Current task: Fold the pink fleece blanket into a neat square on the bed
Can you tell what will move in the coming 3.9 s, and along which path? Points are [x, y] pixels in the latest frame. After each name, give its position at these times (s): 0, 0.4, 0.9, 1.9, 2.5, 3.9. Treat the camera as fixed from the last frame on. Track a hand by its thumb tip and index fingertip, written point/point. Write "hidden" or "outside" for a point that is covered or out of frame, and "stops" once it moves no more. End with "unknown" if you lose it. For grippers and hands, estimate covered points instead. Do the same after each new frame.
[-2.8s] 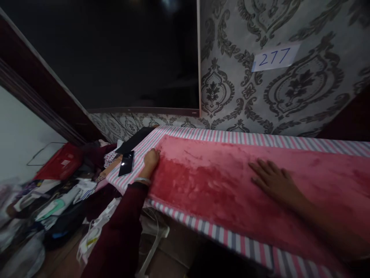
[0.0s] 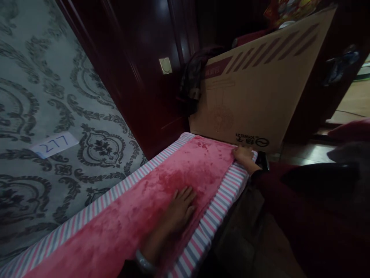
pink fleece blanket: [130, 222] [141, 206] [169, 188] [192, 182] [198, 176] hidden
left hand: [194, 208]/[197, 194] [195, 207]/[198, 191] [179, 155]/[178, 155] [186, 140]/[184, 144] [191, 140]/[193, 138] [132, 261]/[132, 238]
right hand: [233, 149]/[235, 149] [237, 147]/[236, 146] [237, 142]/[235, 146] [234, 145]/[236, 146] [239, 147]/[237, 145] unknown

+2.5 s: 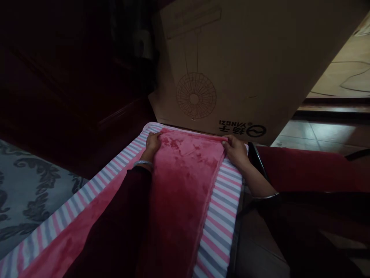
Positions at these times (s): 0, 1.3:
left hand: [157, 138]/[161, 134] outside

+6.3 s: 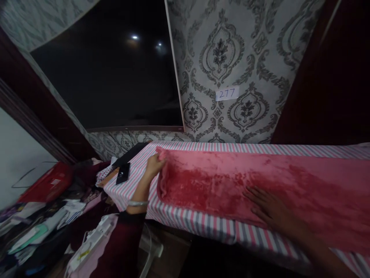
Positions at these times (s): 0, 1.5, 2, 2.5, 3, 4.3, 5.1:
pink fleece blanket: [280, 185] [292, 185] [290, 179] [298, 188] [299, 189] [304, 192] [304, 191]
left hand: [169, 157]/[166, 155] [223, 209]/[234, 200] [224, 210]/[235, 201] [227, 208]/[238, 199] [232, 211]/[238, 200] [237, 206]/[235, 206] [226, 183]/[225, 185]
right hand: [249, 208]/[242, 194] [225, 158]/[225, 154] [229, 154]/[230, 155] [231, 163]/[233, 164] [232, 175]/[236, 177] [250, 212]/[241, 204] [244, 197]/[245, 194]

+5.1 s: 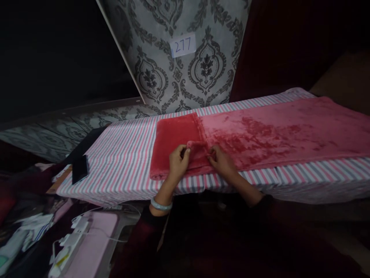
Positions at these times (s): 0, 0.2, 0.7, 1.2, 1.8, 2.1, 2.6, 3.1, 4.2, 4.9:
pink fleece blanket: [249, 137] [249, 137] [248, 137] [252, 137] [255, 134] [256, 134] [255, 134] [248, 133] [245, 137] [245, 137]
left hand: [189, 149]/[190, 150] [191, 151]/[192, 153] [190, 151]/[191, 153] [201, 156]/[202, 158] [202, 149]/[203, 150] [208, 164]/[211, 157] [208, 170]/[212, 160] [209, 173]/[213, 161] [210, 175]/[214, 162] [201, 170]/[206, 159]
right hand: [208, 156]/[208, 154] [209, 157]/[208, 155] [211, 162]/[204, 159] [217, 165]/[212, 165] [216, 164]/[210, 163] [217, 164]/[211, 164] [220, 156]/[211, 151] [198, 121]/[196, 114] [188, 125]/[191, 119] [194, 145]/[194, 134]

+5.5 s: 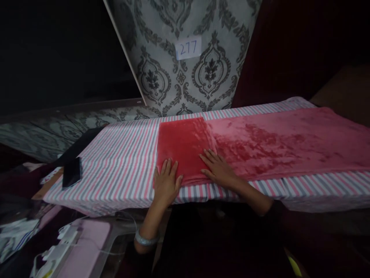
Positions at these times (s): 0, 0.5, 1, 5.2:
pink fleece blanket: [253, 147] [253, 147] [253, 147] [221, 152]
left hand: [178, 175]/[177, 163] [172, 127]/[171, 122] [177, 134]/[173, 128] unknown
right hand: [201, 170]/[198, 157] [181, 123]/[182, 115] [193, 127]/[196, 122] [170, 191]/[165, 174]

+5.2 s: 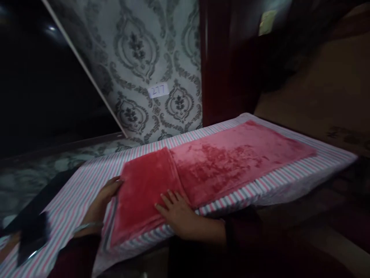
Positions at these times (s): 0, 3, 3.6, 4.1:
pink fleece blanket: [202, 170] hidden [189, 173] [185, 176]

